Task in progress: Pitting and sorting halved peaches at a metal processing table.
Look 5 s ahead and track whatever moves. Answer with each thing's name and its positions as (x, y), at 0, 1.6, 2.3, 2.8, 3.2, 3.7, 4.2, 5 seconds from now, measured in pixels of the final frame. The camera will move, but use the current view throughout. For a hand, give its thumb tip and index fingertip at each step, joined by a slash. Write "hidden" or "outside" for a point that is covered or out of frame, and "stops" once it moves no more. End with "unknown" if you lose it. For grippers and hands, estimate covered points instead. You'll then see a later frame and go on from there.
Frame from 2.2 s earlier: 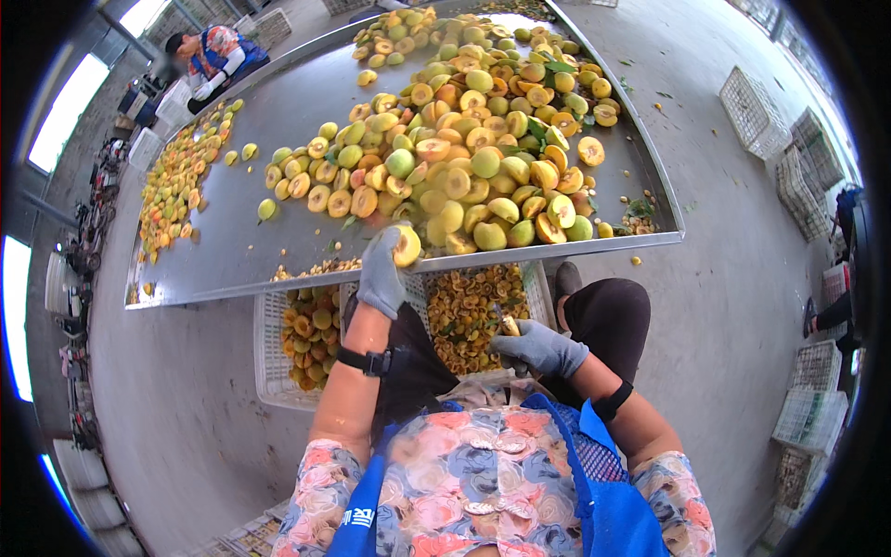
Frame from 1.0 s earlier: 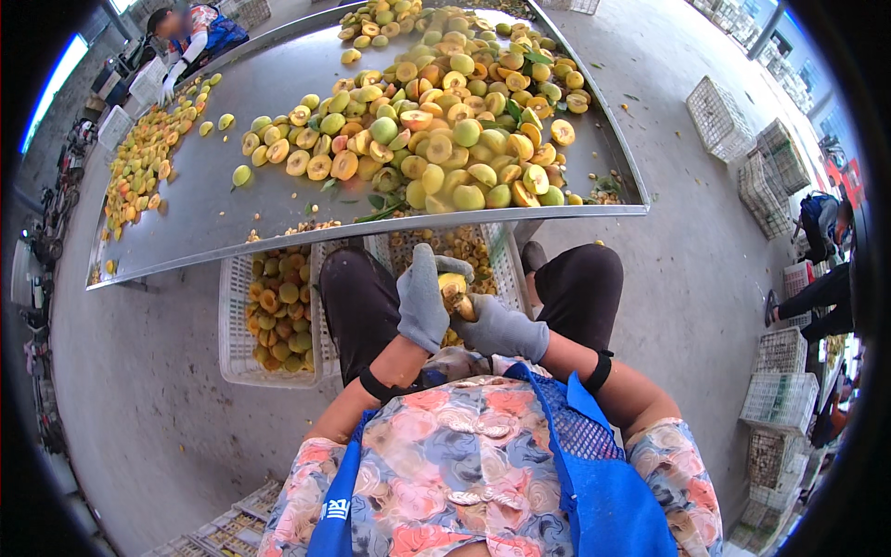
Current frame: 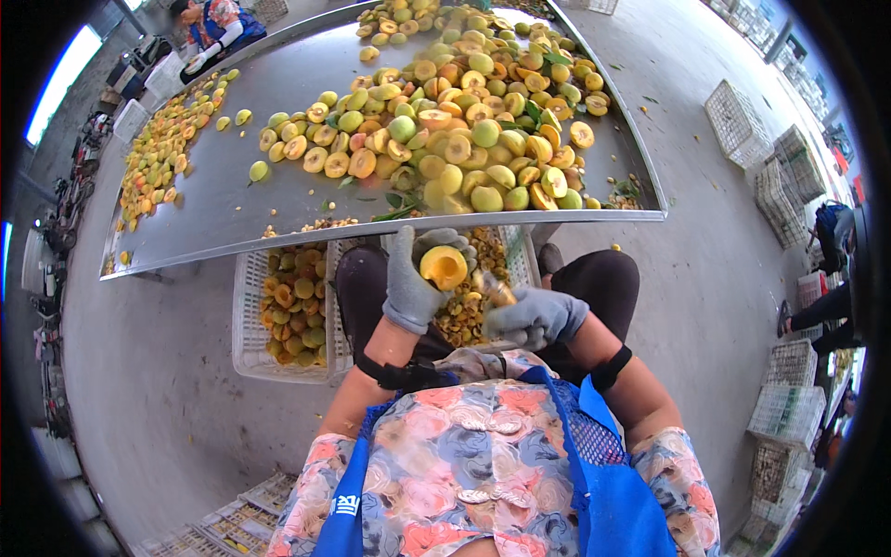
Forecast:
pitting knife with wooden handle: (498, 292) (491, 274) (479, 289) (478, 291) (472, 296) (477, 298) (509, 268) (513, 270)
yellow peach half: (451, 178) (440, 267) (459, 276) (461, 276) (462, 278) (468, 278) hidden hidden
left hand: (407, 228)/(447, 239) (421, 240)/(454, 242) (462, 271)/(469, 253) (442, 239)/(478, 253) (429, 231)/(468, 263) (446, 223)/(469, 268) (323, 216)/(333, 212) (431, 190)/(423, 167)
right hand: (490, 323)/(496, 332) (475, 283)/(486, 275) (475, 307)/(484, 289) (468, 310)/(472, 303) (459, 320)/(468, 325) (467, 322)/(472, 337) (491, 290)/(493, 305) (495, 283)/(495, 296)

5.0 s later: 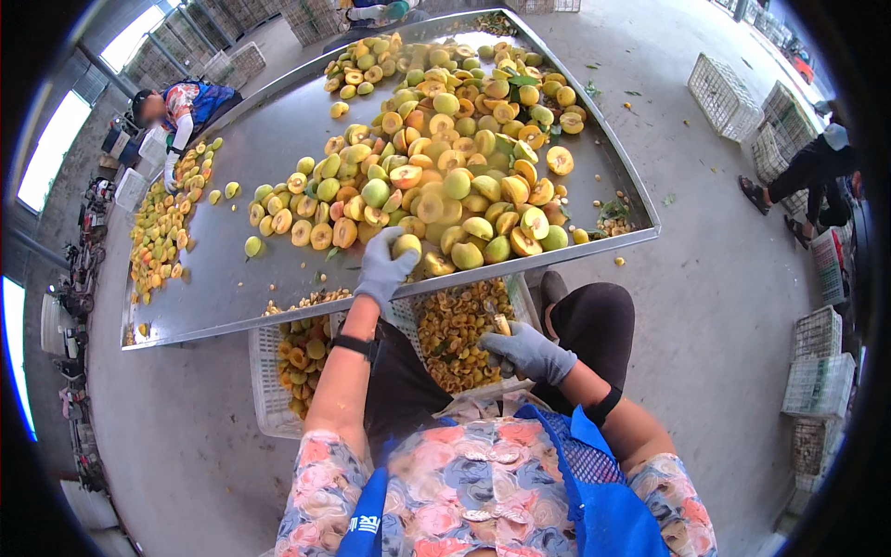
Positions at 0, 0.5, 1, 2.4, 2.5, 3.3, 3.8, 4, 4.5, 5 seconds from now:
pitting knife with wooden handle: (501, 323) (468, 332) (466, 338) (458, 362) (459, 361) (489, 333) (510, 326) (488, 337) (466, 344) (478, 354)
yellow peach half: (406, 248) (414, 308) (439, 332) (446, 341) (447, 340) hidden hidden hidden hidden hidden
yellow peach half: (437, 263) (437, 263) (437, 263) (437, 263) (437, 263) (437, 263) (408, 265) (413, 309) (432, 343) (448, 354)
left hand: (412, 252)/(401, 229) (385, 282)/(416, 278) (432, 317)/(450, 303) (421, 299)/(448, 333) (422, 299)/(449, 334) (404, 260)/(398, 262) (394, 246)/(408, 244) (384, 278)/(407, 278) (405, 308)/(436, 308) (416, 305)/(452, 316)
right hand: (483, 339)/(487, 349) (458, 345)/(471, 336) (460, 357)/(471, 335) (451, 384)/(461, 395) (452, 382)/(463, 393) (474, 353)/(487, 362) (500, 341)/(508, 331) (475, 348)/(485, 334) (466, 362)/(474, 339) (481, 370)/(485, 347)

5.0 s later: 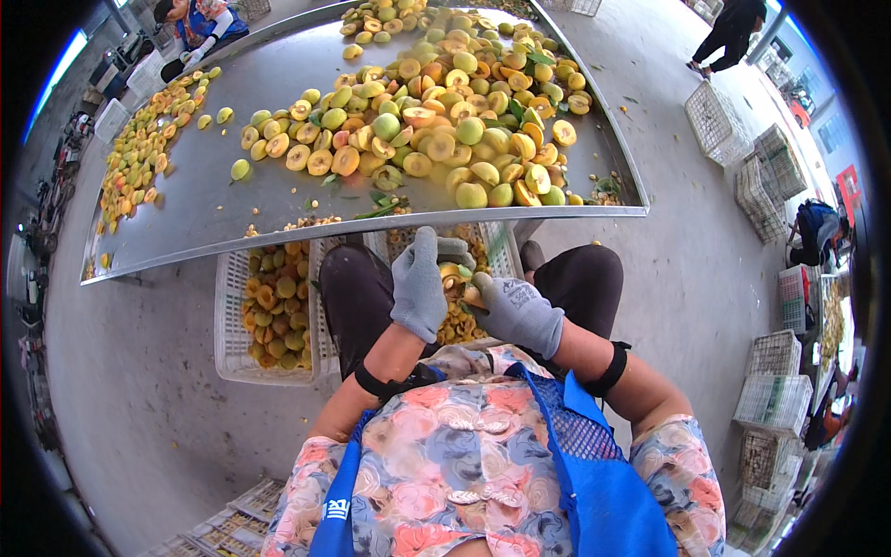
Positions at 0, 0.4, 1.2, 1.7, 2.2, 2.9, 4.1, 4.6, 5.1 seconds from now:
yellow peach half: (454, 280) (461, 274) (461, 272) (461, 273) (468, 274) (453, 269) (266, 284) hidden hidden
left hand: (424, 228)/(458, 246) (434, 225)/(463, 245) (428, 226)/(455, 239) (430, 228)/(457, 246) (441, 227)/(471, 252) (430, 216)/(446, 247) (236, 261)/(240, 252) (238, 155)/(226, 158) (274, 112)/(262, 108)
right hand: (474, 310)/(480, 288) (471, 301)/(476, 282) (464, 303)/(471, 286) (471, 301)/(478, 286) (458, 319)/(456, 312) (452, 322)/(455, 332) (482, 308)/(493, 298) (481, 306)/(488, 298) (472, 295)/(477, 284)

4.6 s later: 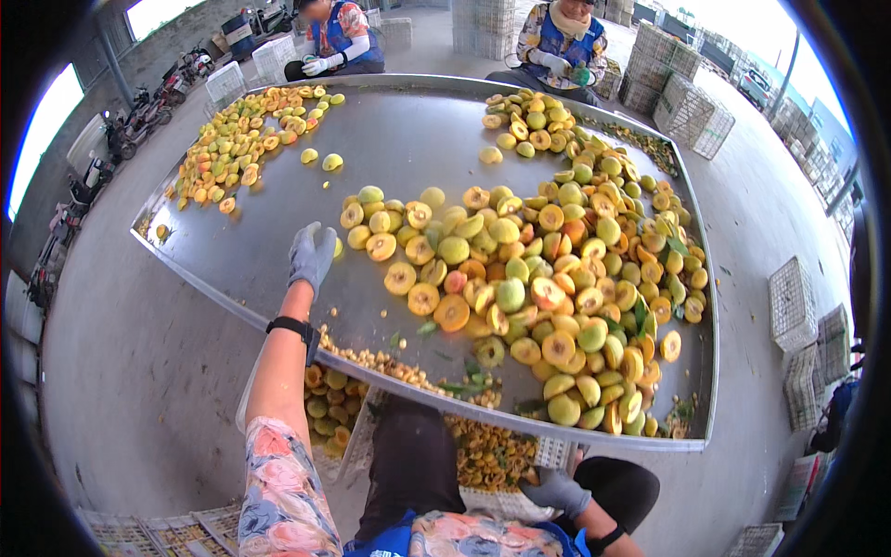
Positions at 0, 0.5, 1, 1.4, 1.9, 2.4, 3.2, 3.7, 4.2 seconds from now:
pitting knife with wooden handle: (529, 475) (527, 474) (516, 469) (509, 466) (522, 459) (532, 475) (522, 489) (516, 503) (514, 500)
green-yellow peach half: (336, 248) (336, 248) (336, 248) (352, 265) (378, 290) (471, 437) (522, 502) (529, 507) (528, 506)
bunch of peach halves: (405, 244) (419, 254) (457, 332) stops
left hand: (330, 231)/(315, 224) (384, 193)/(372, 180) (482, 280)/(485, 254) (342, 254)/(335, 238) (385, 279)/(384, 269) (449, 393)/(479, 390) (516, 454)/(537, 467) (528, 457)/(538, 481) (527, 446)/(524, 484)
right hand: (519, 482)/(528, 471) (517, 478)/(525, 463) (506, 478)/(511, 469) (500, 473)/(505, 463) (511, 469)/(520, 459) (521, 481)/(531, 470) (512, 503)/(529, 488) (497, 522)/(497, 515) (495, 523)/(493, 519)

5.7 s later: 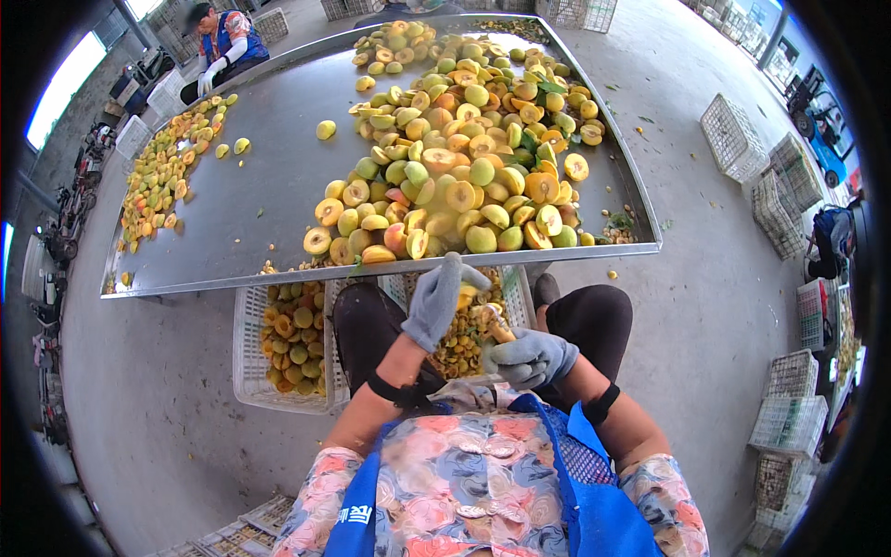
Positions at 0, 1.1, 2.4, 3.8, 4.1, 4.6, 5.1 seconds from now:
pitting knife with wooden handle: (498, 329) (504, 312) (469, 331) (473, 348) (498, 317) (487, 329) (489, 313)
orange-yellow peach half: (316, 241) (332, 247) (456, 317) (466, 330) (392, 299) hidden hidden
yellow peach half: hidden hidden (360, 243) (360, 243) (360, 243) (354, 221) (366, 250)
left hand: (455, 256)/(480, 286) (329, 238)/(340, 229) (426, 279)/(464, 290) (453, 282)/(476, 317) (379, 265)/(406, 280) (357, 221)/(341, 215) (387, 247)/(371, 225)
right hand: (494, 352)/(490, 365) (490, 325)/(499, 328) (464, 350)/(465, 340) (470, 384)/(467, 384) (488, 352)/(495, 358) (477, 345)/(487, 343) (478, 325)/(488, 325)

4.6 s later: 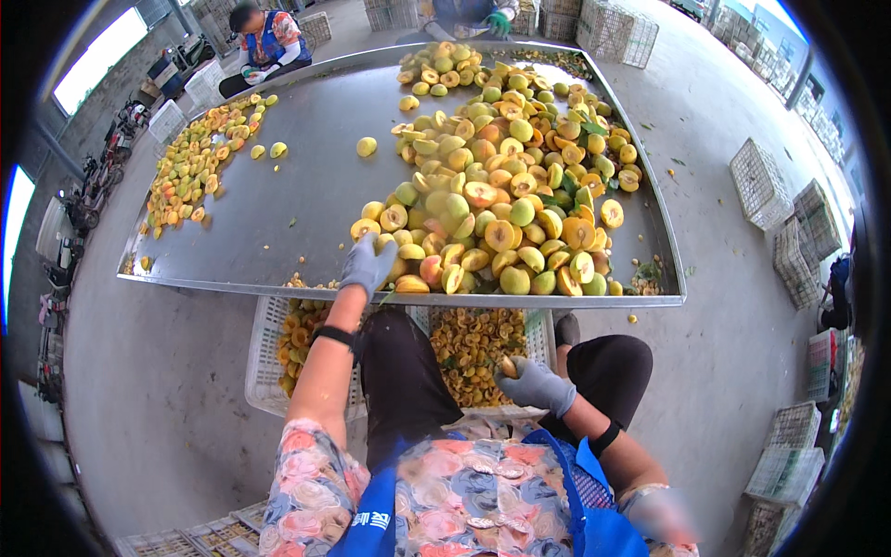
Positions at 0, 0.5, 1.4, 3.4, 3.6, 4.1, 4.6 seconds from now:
pitting knife with wooden handle: (507, 365) (512, 351) (497, 364) (510, 365) (511, 369) (511, 362) (501, 344)
yellow peach half: (384, 244) (397, 278) (484, 352) hidden hidden hidden hidden
yellow peach half: (373, 281) (373, 281) (373, 281) (373, 281) (374, 273) (355, 281) (464, 338)
left hand: (388, 245)/(372, 236) (419, 279)/(404, 255) (468, 326)/(495, 331) (354, 275)/(343, 268) (383, 278)/(370, 263) (352, 262)/(367, 259) (444, 291)/(470, 289)
right hand: (496, 380)/(505, 378) (501, 363)/(509, 363) (491, 378)/(499, 360) (495, 378)/(506, 386) (496, 383)/(506, 390) (497, 376)/(504, 382) (488, 357)/(499, 349)

